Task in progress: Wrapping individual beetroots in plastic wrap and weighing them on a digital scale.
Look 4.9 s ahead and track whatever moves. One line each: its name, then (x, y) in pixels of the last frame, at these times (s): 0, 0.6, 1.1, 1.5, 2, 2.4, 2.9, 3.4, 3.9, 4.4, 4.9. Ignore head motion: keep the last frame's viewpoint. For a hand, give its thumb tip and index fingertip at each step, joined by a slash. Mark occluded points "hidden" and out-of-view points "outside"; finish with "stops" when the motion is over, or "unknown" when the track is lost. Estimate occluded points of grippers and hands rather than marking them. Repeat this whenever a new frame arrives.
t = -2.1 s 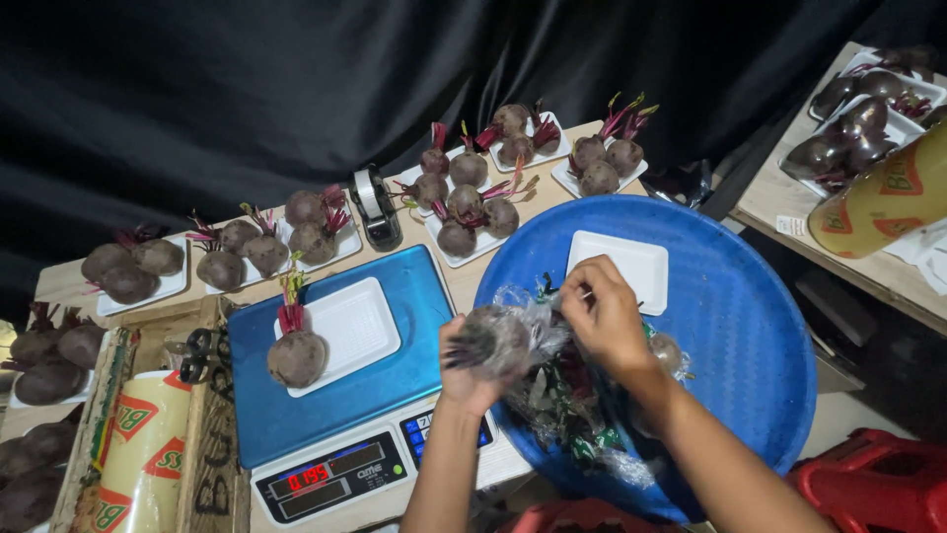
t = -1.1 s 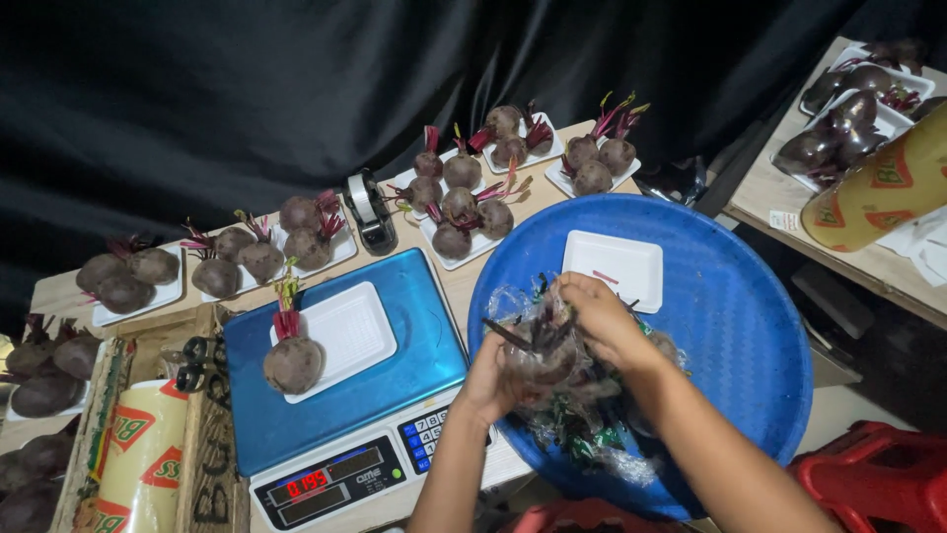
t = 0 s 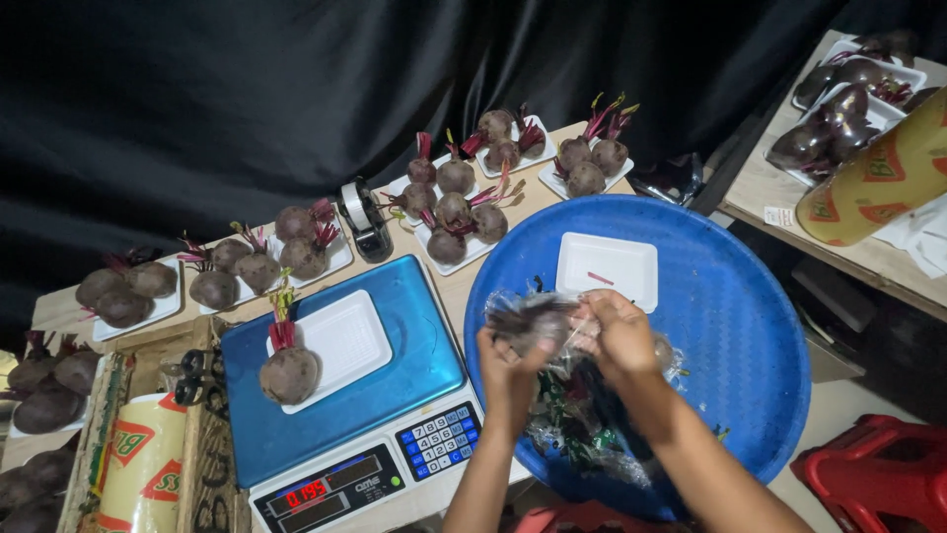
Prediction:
large beetroot with dark stems: (530, 329) (504, 317) (522, 345) (513, 346) (521, 348) (516, 352) (524, 355) (522, 358) (530, 360) (528, 356) (540, 350)
clear plastic wrap piece: (559, 323) (578, 315) (625, 305) hidden hidden hidden hidden hidden hidden hidden hidden
blue-handled knife: hidden (597, 393) (597, 393) (597, 393) (595, 384) (659, 401) (608, 362) (602, 363) (611, 358) (619, 351) (633, 348)
left hand: (550, 334)/(507, 323) (491, 322)/(489, 306) (514, 355)/(505, 324) (498, 342)/(496, 323) (486, 325)/(523, 326) (499, 332)/(498, 329) (504, 330)/(526, 322) (496, 328)/(531, 331) (510, 337)/(526, 321) (494, 312)/(559, 330) (530, 339)/(533, 319)
right hand: (593, 297)/(583, 299) (620, 292)/(611, 296) (668, 285)/(660, 286) (598, 349)/(606, 347) (579, 394)/(585, 367) (631, 382)/(610, 382) (582, 370)/(562, 316) (571, 363)/(557, 313) (563, 356)/(545, 312) (583, 350)/(556, 308) (576, 348)/(557, 316)

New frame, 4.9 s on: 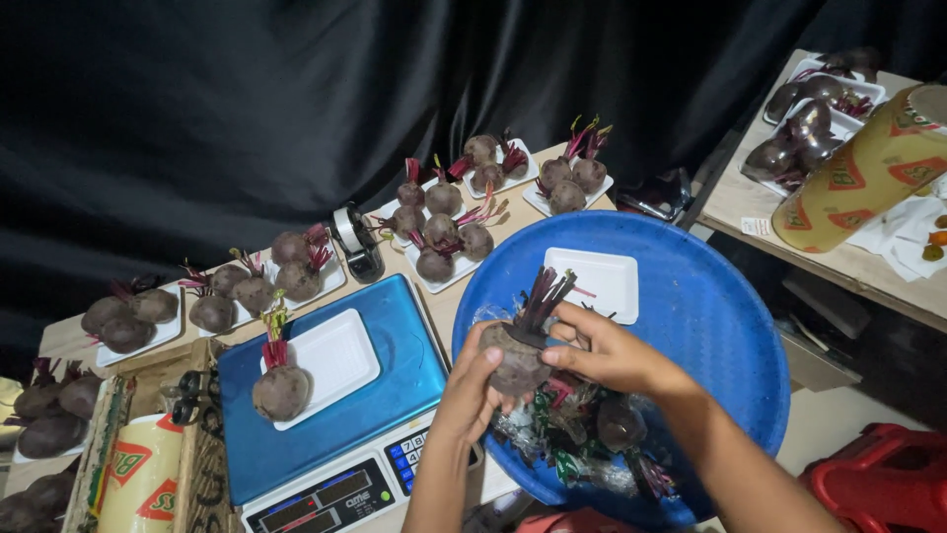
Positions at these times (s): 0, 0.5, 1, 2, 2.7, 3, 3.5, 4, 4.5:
large beetroot with dark stems: (513, 360) (505, 373) (513, 369) (518, 384) (509, 395) (507, 366) (520, 367) (512, 361) (521, 370)
blue-handled knife: (577, 349) (583, 355) (582, 352) (585, 363) (574, 366) (605, 355) (583, 363) (578, 355) (601, 359)
left hand: (502, 349)/(509, 331) (478, 336)/(534, 359) (502, 358)/(525, 347) (492, 341)/(539, 353) (495, 346)/(550, 382) (474, 332)/(516, 348) (493, 340)/(512, 330) (483, 337)/(502, 335) (497, 346)/(533, 365)
right hand: (546, 356)/(530, 327) (562, 368)/(537, 337) (560, 364)/(535, 327) (560, 379)/(531, 334) (554, 383)/(530, 355) (586, 373)/(553, 337) (563, 374)/(528, 331) (556, 358)/(531, 321) (577, 351)/(555, 287)

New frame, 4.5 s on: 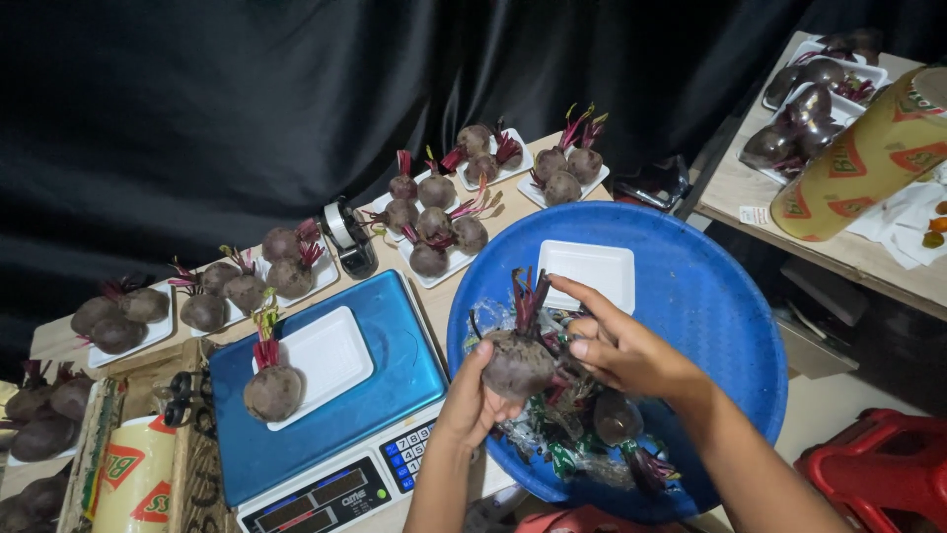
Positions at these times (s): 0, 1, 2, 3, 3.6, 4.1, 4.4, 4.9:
large beetroot with dark stems: (516, 364) (509, 368) (506, 358) (503, 396) (498, 385) stops
blue-handled knife: (595, 357) (577, 359) (624, 427) (574, 397) (593, 367) (585, 386) (569, 389) (558, 373)
left hand: (492, 340)/(529, 359) (480, 340)/(535, 357) (488, 343)/(513, 340) (480, 369)/(508, 371) (469, 354)/(519, 363) (476, 353)/(530, 365) (465, 350)/(516, 364) (468, 348)/(504, 360)
right hand: (572, 345)/(550, 280) (549, 359)/(523, 335) (576, 370)/(558, 336) (545, 405)/(514, 367) (571, 369)/(548, 338) (563, 392)/(526, 361) (545, 396)/(521, 366) (543, 371)/(511, 316)

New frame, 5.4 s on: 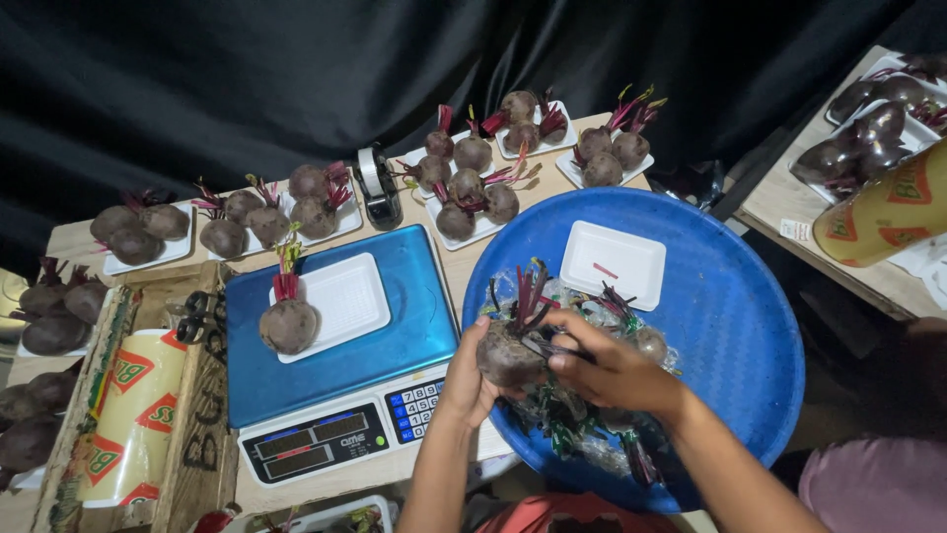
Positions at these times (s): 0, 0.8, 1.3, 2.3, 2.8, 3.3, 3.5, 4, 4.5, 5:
large beetroot with dark stems: (512, 354) (511, 362) (528, 352) (504, 327) (515, 331) (536, 352) (535, 351) (527, 348) (526, 342) (533, 348)
blue-handled knife: (577, 355) (604, 362) (608, 365) (585, 367) (584, 367) (608, 364) (608, 398) (612, 408) stops
left hand: (486, 314)/(521, 332) (486, 326)/(529, 319) (529, 332)/(527, 312) (536, 327)/(528, 310) (550, 333)/(534, 317) (559, 338)/(550, 328) (558, 338)/(549, 325) (544, 332)/(542, 327) (551, 328)/(536, 322) (562, 341)/(548, 332)
right hand: (557, 359)/(532, 324) (582, 337)/(575, 310) (591, 341)/(578, 314) (557, 343)/(539, 303) (553, 334)/(546, 323) (595, 311)/(592, 299) (583, 333)/(564, 296) (572, 341)/(545, 302) (583, 332)/(551, 302) (573, 316)/(555, 321)

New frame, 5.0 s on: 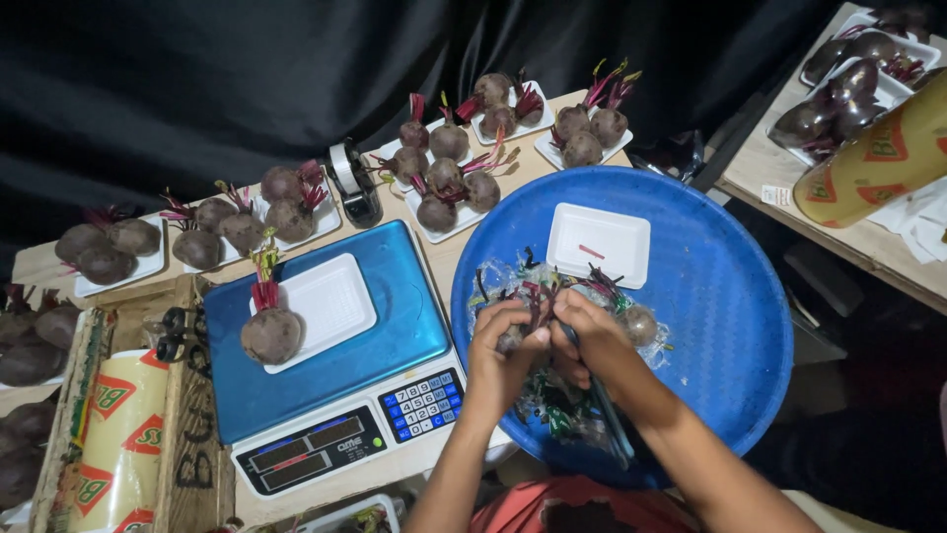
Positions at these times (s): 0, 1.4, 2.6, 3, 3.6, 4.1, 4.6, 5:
large beetroot with dark stems: (519, 339) (497, 331) (497, 330) (494, 323) (487, 330) (475, 339) (467, 371) (397, 353)
blue-handled knife: (601, 395) (557, 350) (585, 365) (587, 383) (568, 381) (557, 405) (567, 347) (572, 371)
left hand: (548, 330)/(534, 321) (525, 338)/(517, 326) (526, 324)/(513, 315) (519, 329)/(508, 315) (510, 335)/(504, 325) (502, 342)/(493, 333) (470, 342)/(469, 337) (383, 337)/(381, 317)
right hand: (557, 303)/(540, 310) (517, 334)/(529, 327) (542, 317)/(544, 298) (526, 332)/(524, 305) (517, 329)/(519, 320) (508, 317)/(510, 322) (547, 340)/(571, 315) (399, 383)/(405, 318)

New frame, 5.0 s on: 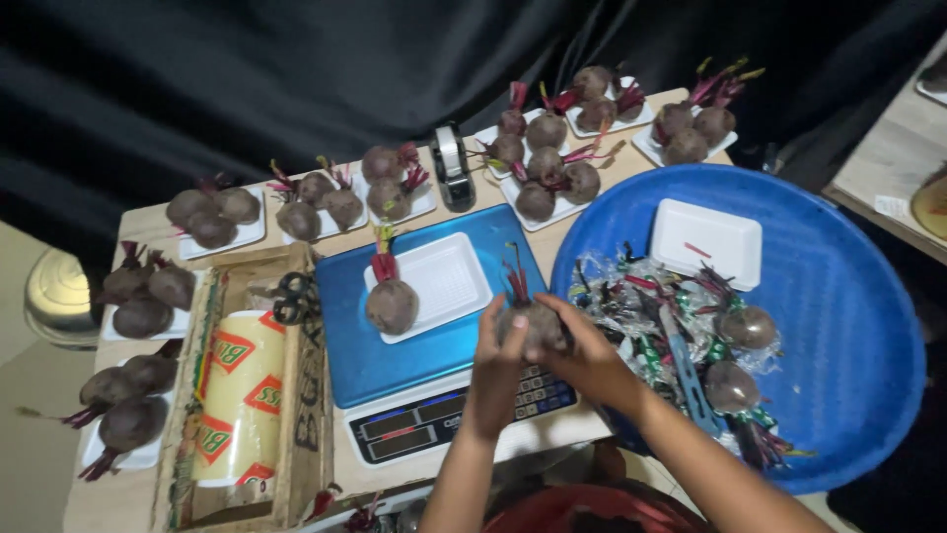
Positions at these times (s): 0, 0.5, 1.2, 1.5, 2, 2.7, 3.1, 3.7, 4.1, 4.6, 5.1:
large beetroot with dark stems: (530, 329) (445, 280) (452, 288) stops
plastic-wrapped beetroot with green tape: (747, 327) (747, 327) (747, 327) (747, 327) (747, 327) (751, 321) (772, 313) (739, 332) (730, 317) (707, 334) (793, 278)
left hand: (518, 311)/(502, 293) (404, 324)/(381, 299) (200, 451)/(161, 446) (162, 512)/(126, 513) (241, 468)/(212, 464) (405, 374)/(387, 359) (529, 348)/(515, 326) (685, 322)/(678, 315) (669, 322)/(672, 328) (636, 290)/(622, 294) (673, 380)/(661, 398)
right hand: (523, 359)/(528, 296) (435, 290)/(461, 255) (611, 266)/(615, 243) (751, 275)/(745, 265) (797, 298)/(797, 284) (730, 341)/(740, 300) (766, 334)/(756, 296) (689, 376)/(694, 309) (675, 354)/(689, 293) (682, 379)/(678, 293) (731, 313)/(780, 253)

